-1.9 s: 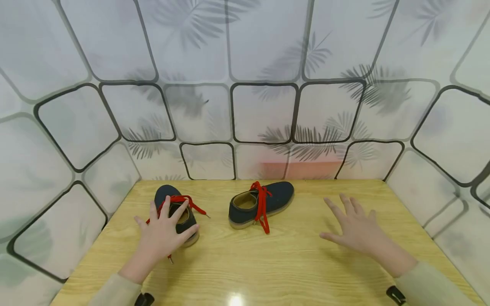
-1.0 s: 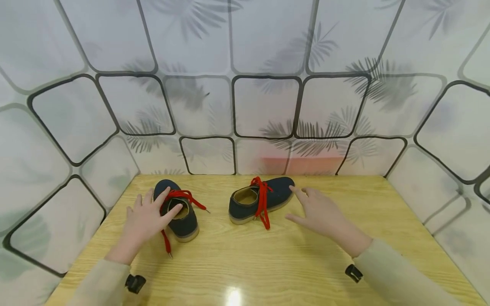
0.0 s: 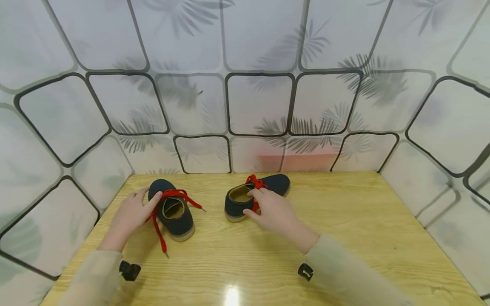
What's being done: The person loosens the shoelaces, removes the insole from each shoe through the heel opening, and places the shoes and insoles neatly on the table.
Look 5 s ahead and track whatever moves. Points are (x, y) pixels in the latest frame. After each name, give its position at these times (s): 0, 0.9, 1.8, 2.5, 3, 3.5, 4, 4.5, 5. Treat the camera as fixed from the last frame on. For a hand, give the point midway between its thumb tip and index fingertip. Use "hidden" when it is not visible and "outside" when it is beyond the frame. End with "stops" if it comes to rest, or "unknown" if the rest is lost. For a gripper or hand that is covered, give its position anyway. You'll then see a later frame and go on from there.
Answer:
navy shoe with red laces: (172, 208) (172, 208) (172, 208) (173, 208) (174, 209) (175, 209) (177, 211) (184, 213) (199, 218)
left hand: (156, 191) (145, 192) (150, 191) (151, 194) unknown
right hand: (246, 204) (213, 221) (192, 229) (188, 224) (188, 226) (195, 222) (201, 221) (211, 220) (234, 222)

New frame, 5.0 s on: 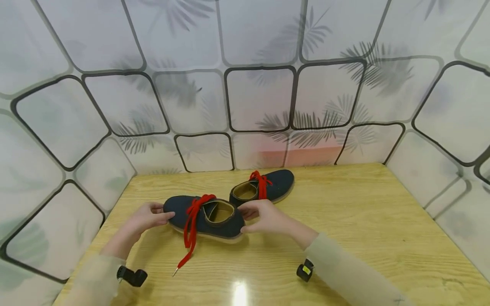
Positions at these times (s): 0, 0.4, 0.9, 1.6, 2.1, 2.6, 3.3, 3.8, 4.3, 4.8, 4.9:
navy shoe with red laces: (204, 218) (221, 222) (236, 229) (248, 232) stops
left hand: (169, 209) (181, 216) (194, 228) (207, 238) (209, 235) stops
right hand: (239, 220) (258, 222) (273, 224) (287, 226) (288, 227) (290, 224) (282, 209) (266, 212) (257, 215) stops

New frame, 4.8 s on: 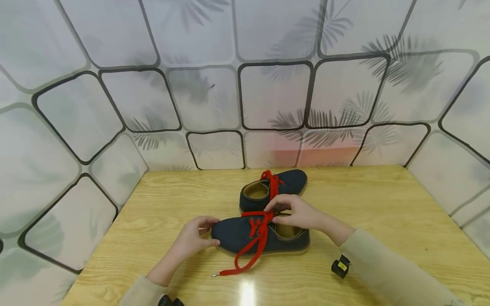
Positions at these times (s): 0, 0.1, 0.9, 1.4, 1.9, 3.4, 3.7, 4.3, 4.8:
right hand: (268, 216) (269, 216) (274, 206) (275, 212) (271, 220) (269, 219) (271, 217) (276, 207) (268, 219)

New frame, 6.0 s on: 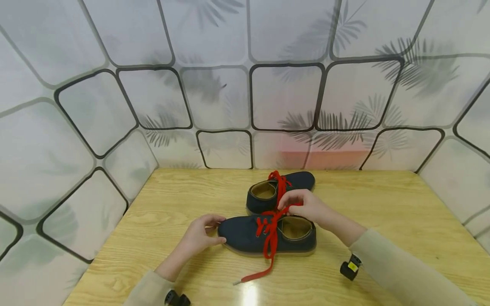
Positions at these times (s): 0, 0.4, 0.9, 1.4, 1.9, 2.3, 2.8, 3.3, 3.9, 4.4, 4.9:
right hand: (284, 209) (277, 218) (281, 212) (283, 206) (281, 212) (277, 216) (285, 205) (281, 204) (277, 217) (281, 209) (285, 202)

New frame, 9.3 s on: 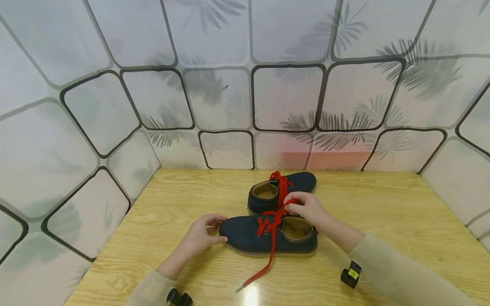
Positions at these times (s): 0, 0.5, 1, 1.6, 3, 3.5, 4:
right hand: (284, 208) (278, 215) (279, 215) (285, 207) (290, 195) (280, 207) (278, 214)

